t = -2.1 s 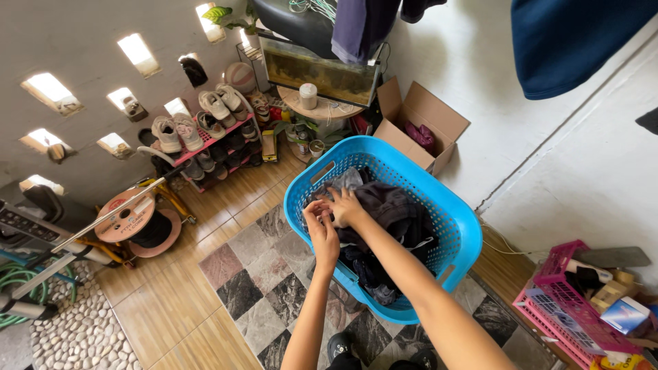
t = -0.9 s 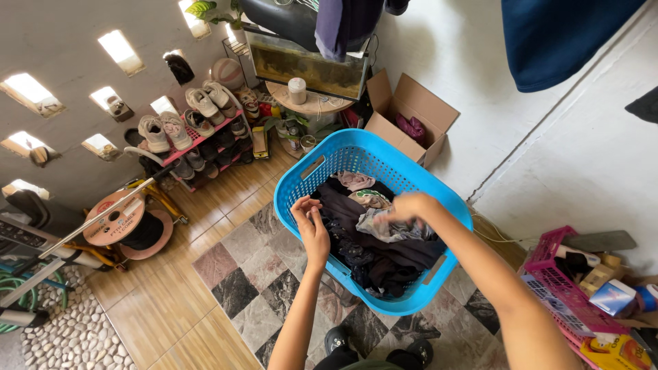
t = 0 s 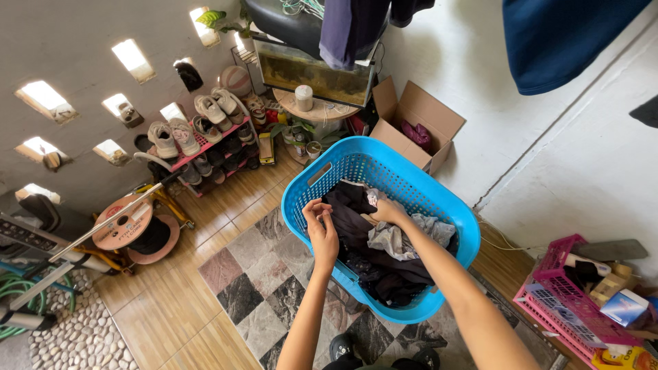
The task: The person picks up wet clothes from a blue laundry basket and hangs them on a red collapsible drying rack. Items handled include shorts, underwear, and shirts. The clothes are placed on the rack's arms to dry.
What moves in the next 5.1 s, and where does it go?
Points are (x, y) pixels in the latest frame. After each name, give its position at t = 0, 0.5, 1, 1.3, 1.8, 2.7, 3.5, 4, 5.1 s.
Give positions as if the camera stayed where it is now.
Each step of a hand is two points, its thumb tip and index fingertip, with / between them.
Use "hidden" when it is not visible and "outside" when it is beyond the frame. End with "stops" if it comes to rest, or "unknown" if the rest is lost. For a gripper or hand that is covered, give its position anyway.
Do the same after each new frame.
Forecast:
pink and grey underwear: (373, 197) (452, 154) (366, 232) (377, 247) (410, 232) (439, 265) outside outside outside
black garment: (352, 214) (390, 167) (405, 221) stops
beige garment with green print: (397, 207) (415, 208) (418, 266) stops
left hand: (325, 210)/(320, 200) (324, 211)/(317, 201) (325, 215)/(319, 206) (357, 221)/(362, 218) (410, 263)/(407, 254) (396, 246)/(398, 250) outside outside (486, 340)/(494, 352)
right hand: (363, 217)/(377, 206) (425, 172)/(430, 167) (373, 280)/(369, 263) (400, 259)/(401, 246) (436, 247)/(438, 211) (507, 251)/(503, 238) outside outside (528, 354)/(524, 348)

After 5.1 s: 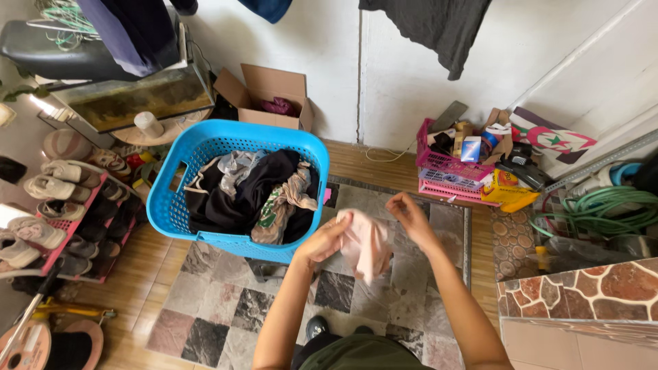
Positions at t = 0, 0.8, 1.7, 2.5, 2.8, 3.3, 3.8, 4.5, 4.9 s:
pink and grey underwear: (364, 244) (326, 153) outside outside outside outside outside outside outside
left hand: (346, 215)/(362, 221) (287, 122)/(307, 112) outside outside outside outside outside outside outside
right hand: (391, 209)/(390, 207) (377, 151)/(367, 155) outside outside unknown

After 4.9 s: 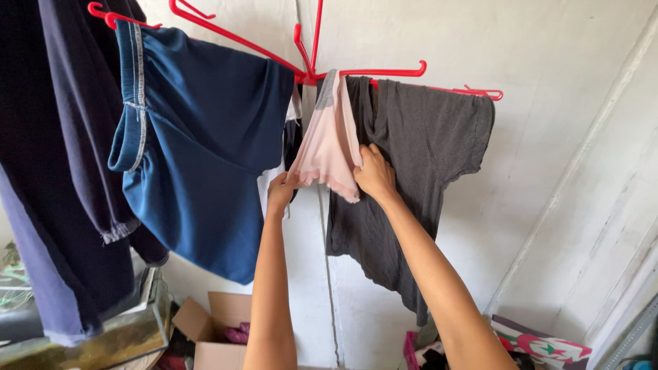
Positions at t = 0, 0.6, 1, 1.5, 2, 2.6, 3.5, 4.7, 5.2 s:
pink and grey underwear: (328, 144) (273, 237) stops
left hand: (297, 172)/(297, 177) (295, 238)/(297, 236) (306, 356)/(302, 337) outside outside outside outside outside outside
right hand: (358, 167)/(361, 153) (357, 235)/(365, 212) (340, 330)/(328, 320) outside outside outside outside outside outside

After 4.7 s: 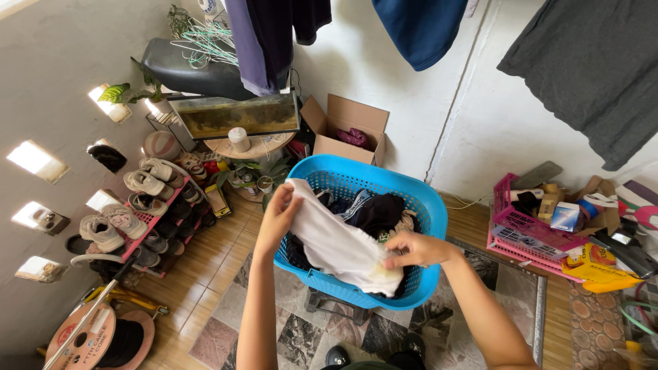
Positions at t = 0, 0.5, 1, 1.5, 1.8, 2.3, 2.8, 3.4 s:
white underwear: (341, 243) (501, 226) outside outside outside outside outside outside
left hand: (300, 197)/(299, 187) (363, 207)/(368, 200) (483, 108)/(495, 100) outside outside outside outside outside
right hand: (390, 268)/(383, 266) (481, 172)/(482, 147) outside outside unknown

